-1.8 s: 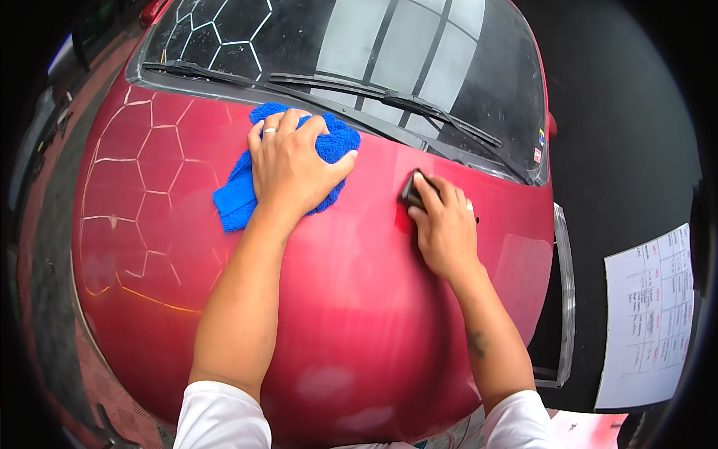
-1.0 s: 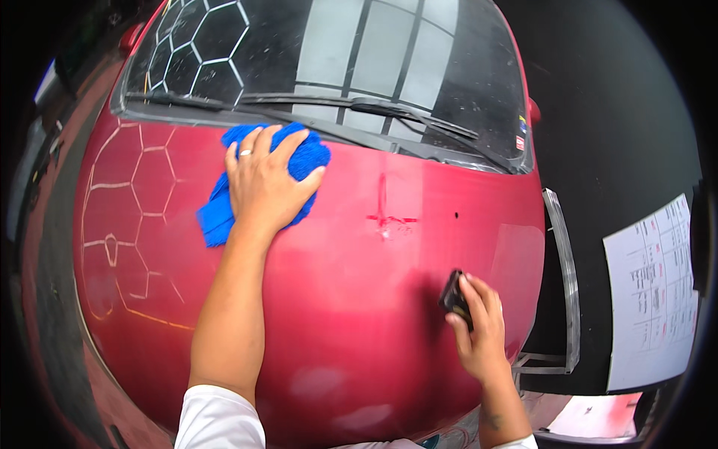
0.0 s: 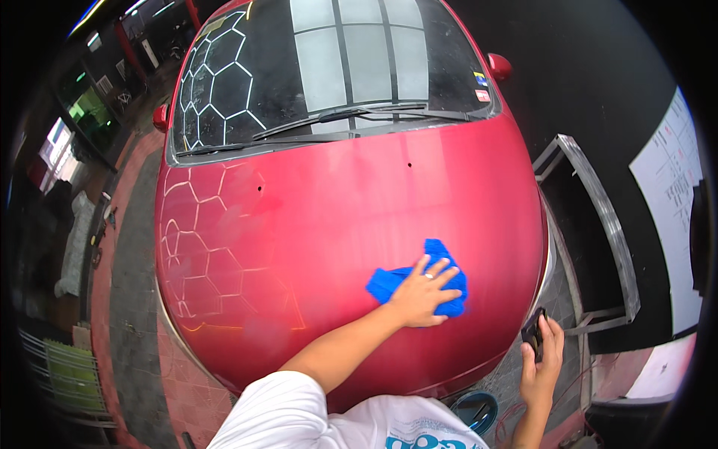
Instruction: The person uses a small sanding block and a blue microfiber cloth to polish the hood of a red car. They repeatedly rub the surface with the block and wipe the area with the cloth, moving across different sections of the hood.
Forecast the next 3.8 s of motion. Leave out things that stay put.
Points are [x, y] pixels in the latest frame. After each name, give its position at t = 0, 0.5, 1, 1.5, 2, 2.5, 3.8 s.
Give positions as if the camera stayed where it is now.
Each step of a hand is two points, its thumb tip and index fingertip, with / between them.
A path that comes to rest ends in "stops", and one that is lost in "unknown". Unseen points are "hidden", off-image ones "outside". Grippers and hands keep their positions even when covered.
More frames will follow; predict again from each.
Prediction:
blue microfiber cloth: [424, 283] [266, 334] [298, 299] stops
small dark sanding block: [535, 333] [523, 356] [498, 365] [468, 380] [460, 390] [483, 380] [494, 394]
black sandpaper sheet: [533, 328] [522, 350] [503, 351] [469, 365] [460, 378] [412, 358] [461, 402]
left hand: [443, 319]/[459, 294] [274, 326]/[255, 315] [306, 299]/[276, 269] [463, 396]/[478, 349] [458, 394]/[475, 367] [402, 350]/[416, 344] [426, 384]/[422, 401]
right hand: [526, 347]/[542, 319] [507, 368]/[536, 334] [523, 346]/[500, 337] [503, 354]/[463, 353] [499, 361]/[452, 358] [506, 366]/[483, 352] [472, 397]/[501, 379]

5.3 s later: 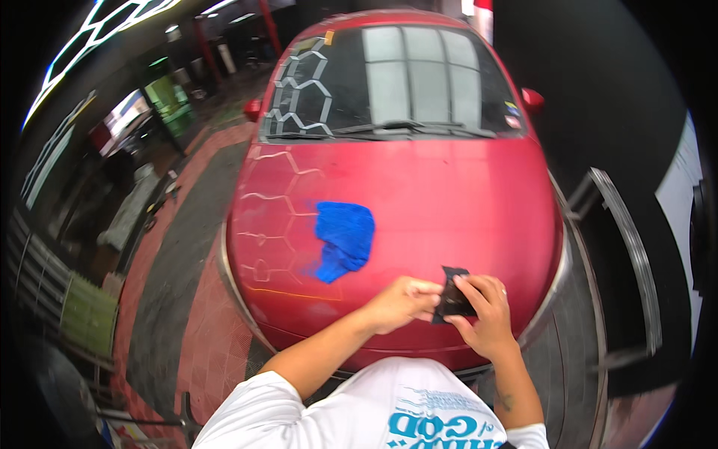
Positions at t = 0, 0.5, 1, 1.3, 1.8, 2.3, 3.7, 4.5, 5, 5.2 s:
blue microfiber cloth: [343, 237] [343, 237] [343, 237] [343, 237] [343, 237] [343, 237] [348, 214] [420, 181] [377, 149] [377, 149]
small dark sanding block: [458, 297] [448, 301] [441, 316] [436, 315] [423, 318] [428, 318] [519, 286] [457, 147] [427, 152] [425, 154]
black sandpaper sheet: [450, 294] [439, 299] [431, 316] [426, 315] [420, 320] [425, 318] [516, 281] [454, 145] [425, 150] [424, 152]
left hand: [436, 298]/[450, 294] [440, 308]/[440, 302] [427, 325]/[424, 314] [422, 326]/[429, 308] [422, 314]/[424, 307] [424, 318]/[429, 303] [364, 230]/[349, 201] [420, 197]/[417, 179] [383, 149]/[374, 138] [384, 148]/[375, 136]
right hand: [450, 318]/[458, 281] [435, 325]/[446, 289] [436, 329]/[436, 309] [436, 319]/[432, 300] [417, 350]/[415, 301] [433, 334]/[421, 313] [507, 294]/[521, 281] [454, 155]/[456, 141] [426, 157]/[427, 145] [424, 161]/[426, 149]

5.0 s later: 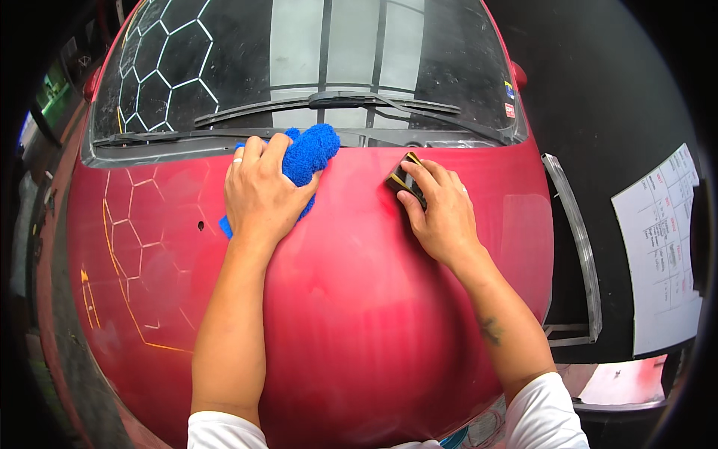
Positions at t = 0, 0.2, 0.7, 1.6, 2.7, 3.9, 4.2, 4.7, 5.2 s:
small dark sanding block: [408, 181] [404, 186] [408, 202] [404, 176] [410, 185] [406, 181] [407, 193] [400, 180] [403, 199]
black sandpaper sheet: [404, 176] [400, 181] [403, 197] [400, 172] [405, 182] [401, 177] [403, 189] [395, 176] [398, 195]
right hand: [404, 193]/[408, 164] [401, 201]/[405, 174] [402, 212]/[402, 186] [402, 198]/[406, 171] [407, 202]/[407, 175] [403, 201]/[403, 174] [402, 210]/[401, 184] [402, 207]/[401, 180] [398, 211]/[396, 183]

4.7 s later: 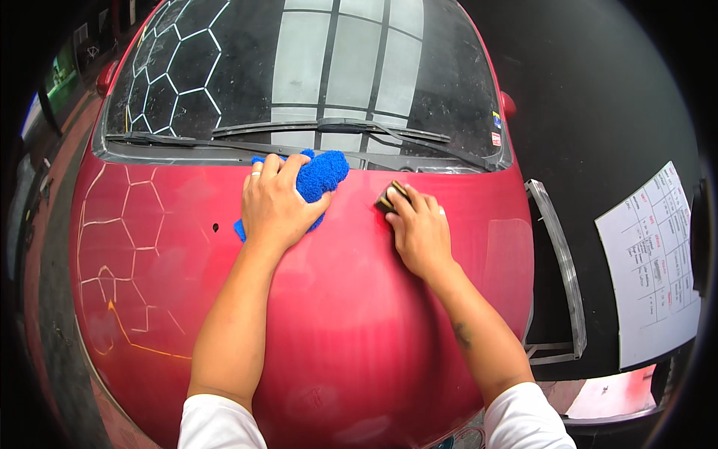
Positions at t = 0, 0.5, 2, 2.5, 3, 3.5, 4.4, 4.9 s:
small dark sanding block: [394, 200] [395, 217] [395, 192] [400, 210] [396, 191] [399, 213] [399, 195] [396, 219]
black sandpaper sheet: [389, 196] [391, 214] [392, 189] [396, 207] [392, 188] [395, 211] [394, 192] [392, 216]

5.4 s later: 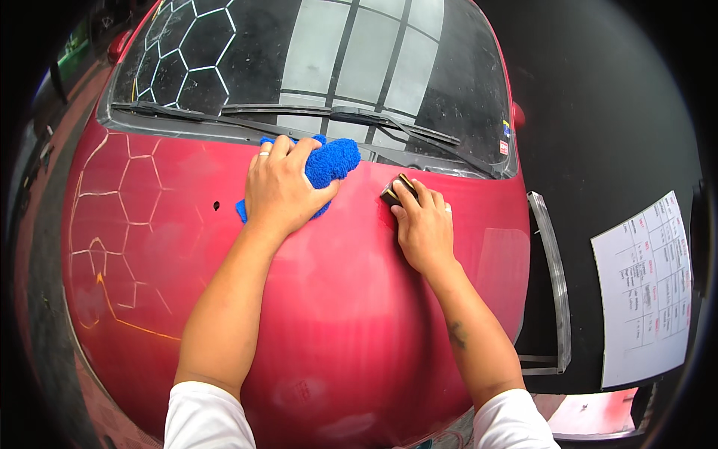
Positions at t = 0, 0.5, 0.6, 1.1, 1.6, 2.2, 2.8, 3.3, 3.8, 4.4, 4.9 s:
blue microfiber cloth: [314, 173] [314, 172] [312, 172] [308, 172] [307, 171] [309, 172] [308, 173] [306, 176] [436, 244] [286, 171] [292, 165]
small dark sanding block: [401, 193] [401, 213] [404, 193] [403, 207] [405, 191] [398, 215] [412, 182] [505, 308] [520, 328] [457, 258] [431, 214]
black sandpaper sheet: [396, 190] [397, 209] [400, 189] [400, 202] [403, 187] [395, 211] [410, 178] [503, 302] [519, 321] [455, 253] [427, 209]
left hand: [330, 181]/[314, 147] [331, 181]/[312, 147] [330, 182]/[311, 148] [324, 182]/[306, 149] [323, 182]/[306, 149] [324, 181]/[306, 149] [325, 183]/[307, 149] [330, 199]/[316, 147] [447, 281]/[463, 245] [317, 162]/[280, 160] [311, 166]/[300, 137]
right hand: [401, 219]/[402, 194] [400, 220]/[401, 197] [400, 215]/[403, 189] [398, 219]/[399, 195] [396, 212]/[400, 188] [389, 225]/[392, 202] [407, 199]/[413, 175] [496, 320]/[510, 297] [516, 338]/[528, 314] [453, 276]/[457, 244] [427, 227]/[432, 198]

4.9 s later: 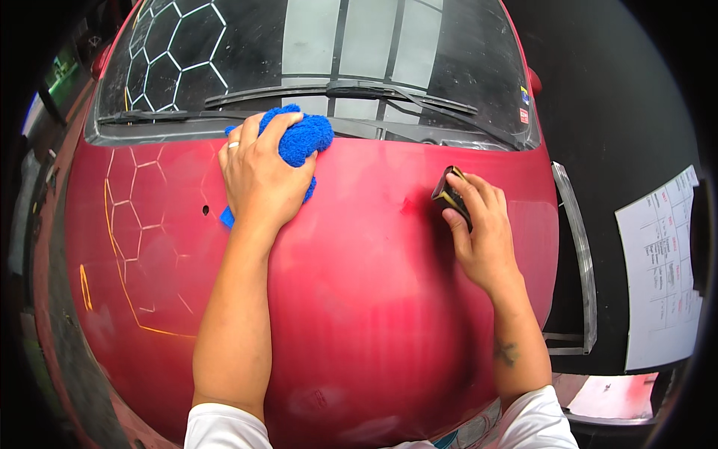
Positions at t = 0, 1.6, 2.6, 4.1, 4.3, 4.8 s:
small dark sanding block: [452, 195] [418, 166] [410, 164] [405, 161] [403, 173] [423, 162]
black sandpaper sheet: [448, 190] [412, 165] [404, 163] [400, 159] [398, 171] [419, 157]
left hand: [309, 151]/[292, 121] [310, 158]/[293, 129] [312, 153]/[292, 125] [316, 152]/[296, 125] [315, 151]/[296, 125] [314, 153]/[293, 137]
right hand: [449, 211]/[453, 177] [421, 187]/[417, 147] [415, 184]/[403, 150] [401, 178]/[406, 143] [399, 186]/[407, 153] [411, 164]/[428, 147]

